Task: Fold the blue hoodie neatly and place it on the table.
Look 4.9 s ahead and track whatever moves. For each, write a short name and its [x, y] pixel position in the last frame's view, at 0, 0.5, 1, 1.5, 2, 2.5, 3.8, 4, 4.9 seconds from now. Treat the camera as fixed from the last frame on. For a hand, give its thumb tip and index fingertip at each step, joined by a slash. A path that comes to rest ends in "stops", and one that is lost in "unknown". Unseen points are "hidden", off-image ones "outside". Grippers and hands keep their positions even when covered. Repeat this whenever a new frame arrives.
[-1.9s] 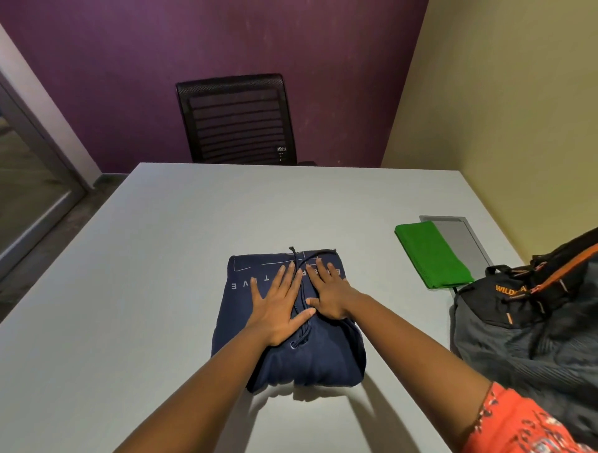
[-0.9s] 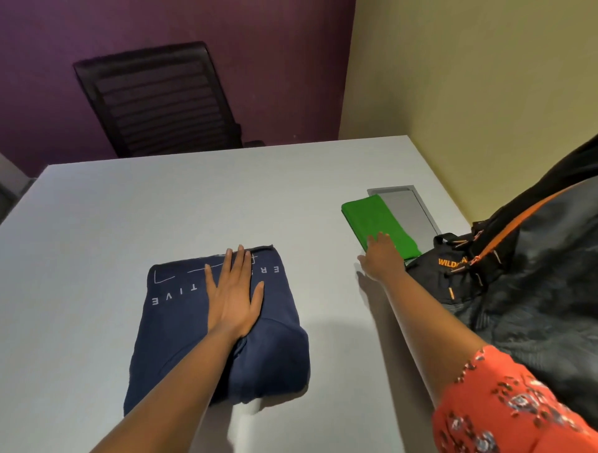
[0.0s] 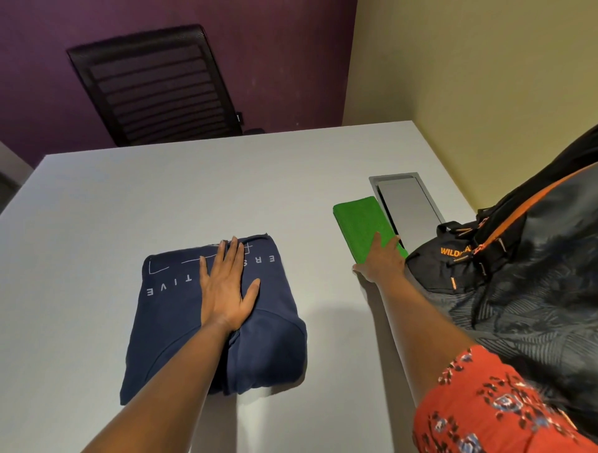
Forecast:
folded navy blue hoodie: [215, 316] [215, 316] [215, 316] [215, 316] [215, 316] [215, 316] [166, 328] [158, 326] [18, 341]
folded green cloth: [367, 231] [342, 228] [243, 200] [196, 275] [203, 304] [200, 307] [160, 303] [152, 299] [19, 310]
left hand: [257, 276]/[238, 241] [260, 280]/[241, 240] [182, 235]/[207, 233] [158, 290]/[147, 265] [201, 317]/[180, 265] [204, 340]/[198, 280] [187, 336]/[172, 285] [182, 343]/[164, 283] [36, 353]/[29, 297]
right hand: [353, 266]/[379, 234] [356, 249]/[356, 246] [276, 201]/[268, 191] [257, 287]/[230, 275] [234, 302]/[234, 266] [242, 302]/[247, 254] [200, 360]/[181, 279] [192, 356]/[171, 277] [70, 364]/[43, 289]

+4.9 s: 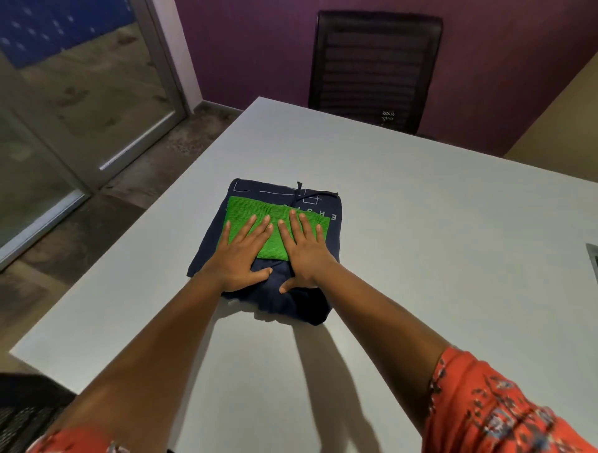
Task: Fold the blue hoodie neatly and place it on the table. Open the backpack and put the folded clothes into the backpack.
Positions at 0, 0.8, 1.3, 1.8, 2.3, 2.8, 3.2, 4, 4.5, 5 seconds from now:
folded navy blue hoodie: [269, 254] [257, 246] stops
folded green cloth: [275, 229] [259, 223] stops
left hand: [272, 269]/[270, 219] [284, 248]/[287, 206] [471, 261]/[494, 209] outside unknown
right hand: [279, 289]/[281, 217] [290, 281]/[296, 224] [513, 283]/[519, 249] outside unknown

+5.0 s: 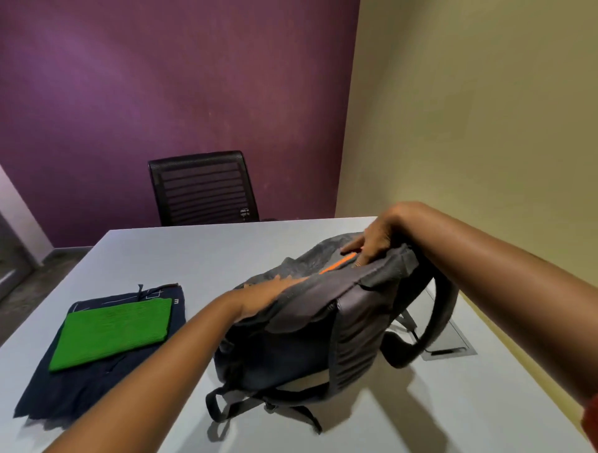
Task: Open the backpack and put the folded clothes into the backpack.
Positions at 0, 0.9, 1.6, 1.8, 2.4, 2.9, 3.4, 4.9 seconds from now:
gray and orange backpack: [318, 318] [334, 350] [319, 352] [312, 347] [300, 364] [284, 342] [274, 328] [277, 343]
left hand: [317, 276]/[307, 266] [362, 362]/[343, 333] [304, 356]/[301, 327] [312, 316]/[291, 296] [302, 385]/[277, 323] [283, 356]/[264, 304] [275, 353]/[261, 298] [238, 386]/[254, 365]
right hand: [360, 265]/[348, 254] [405, 376]/[384, 319] [347, 311]/[366, 317] [326, 298]/[344, 276] [297, 387]/[309, 310] [276, 366]/[296, 299] [271, 352]/[291, 296] [342, 312]/[333, 300]

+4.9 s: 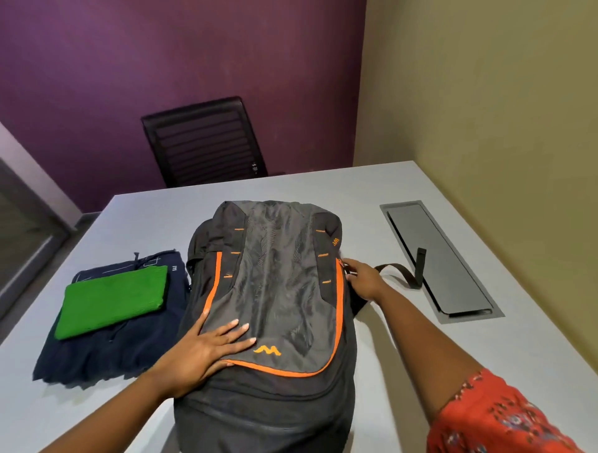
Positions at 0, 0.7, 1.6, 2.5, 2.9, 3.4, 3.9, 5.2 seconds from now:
gray and orange backpack: [269, 322] [269, 322] [269, 322] [262, 331] [260, 333] [266, 333] [272, 329] [265, 329]
left hand: [232, 357]/[250, 334] [350, 323]/[349, 280] [331, 309]/[327, 283] [349, 395]/[349, 388] [343, 397]/[345, 400] [300, 397]/[310, 400] [290, 378]/[304, 377] [310, 357]/[304, 340]
right hand: [347, 276]/[338, 262] [351, 282]/[342, 274] [356, 315]/[355, 309] [326, 315]/[344, 326] [333, 318]/[351, 317] [342, 311]/[355, 307] [346, 299]/[361, 297] [322, 362]/[311, 357]

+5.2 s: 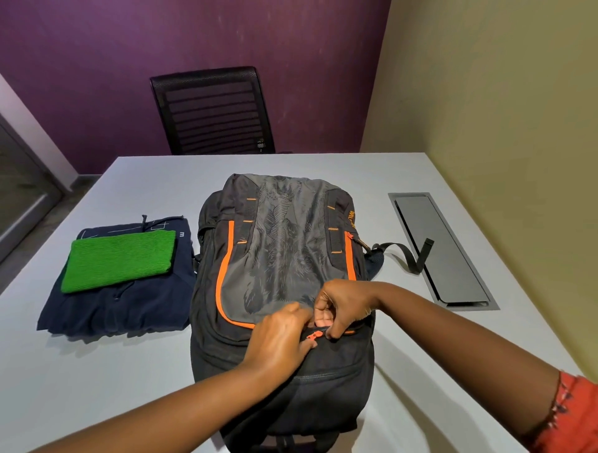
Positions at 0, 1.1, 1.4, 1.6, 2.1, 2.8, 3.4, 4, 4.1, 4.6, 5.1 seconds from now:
gray and orange backpack: [282, 297] [280, 296] [282, 299] [283, 302] [282, 297] [285, 285] [275, 282] [284, 284] [285, 278] [285, 255] [286, 262]
left hand: [319, 329]/[314, 313] [191, 320]/[189, 319] [193, 314]/[186, 315] [200, 308]/[192, 309] [190, 287]/[188, 285] [205, 246]/[203, 243] [243, 236]/[246, 219] [234, 186]/[228, 198] [231, 177]/[226, 191] [223, 156]/[214, 175] [226, 194]/[219, 191]
right hand: [330, 335]/[322, 329] [329, 348]/[323, 339] [260, 333]/[274, 317] [207, 337]/[230, 310] [227, 322]/[234, 312] [232, 330]/[237, 319] [256, 220]/[254, 225] [367, 262]/[347, 224] [356, 257]/[349, 221] [342, 196]/[341, 206] [339, 213]/[346, 225]

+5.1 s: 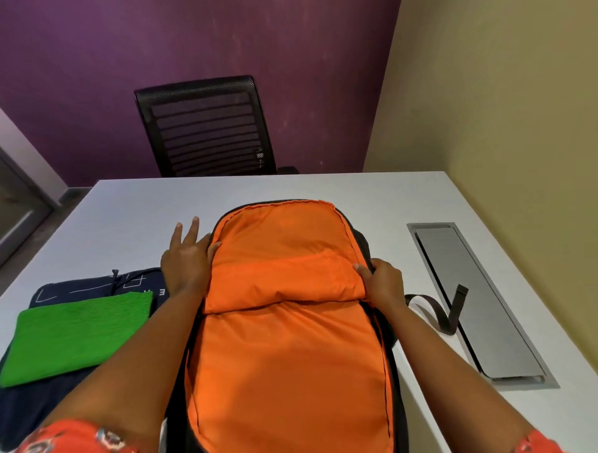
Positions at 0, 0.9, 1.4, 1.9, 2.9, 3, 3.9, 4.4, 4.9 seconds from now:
folded green cloth: [78, 335] [78, 335] [82, 333] [78, 350] [306, 346] [328, 370] [346, 388] [333, 387] [333, 387]
gray and orange backpack: [292, 336] [287, 361] stops
left hand: [216, 242]/[208, 237] [149, 296]/[139, 259] [26, 357]/[11, 352] [40, 358]/[27, 371] [294, 349]/[295, 341] [312, 368]/[308, 357] [337, 446]/[332, 348] [322, 427]/[309, 344] [57, 324]/[34, 309]
right hand: [356, 263]/[365, 279] [264, 268]/[269, 256] [123, 322]/[141, 316] [119, 336]/[125, 319] [327, 311]/[333, 276] [345, 338]/[348, 295] [367, 417]/[335, 335] [329, 389]/[343, 348] [142, 312]/[162, 303]

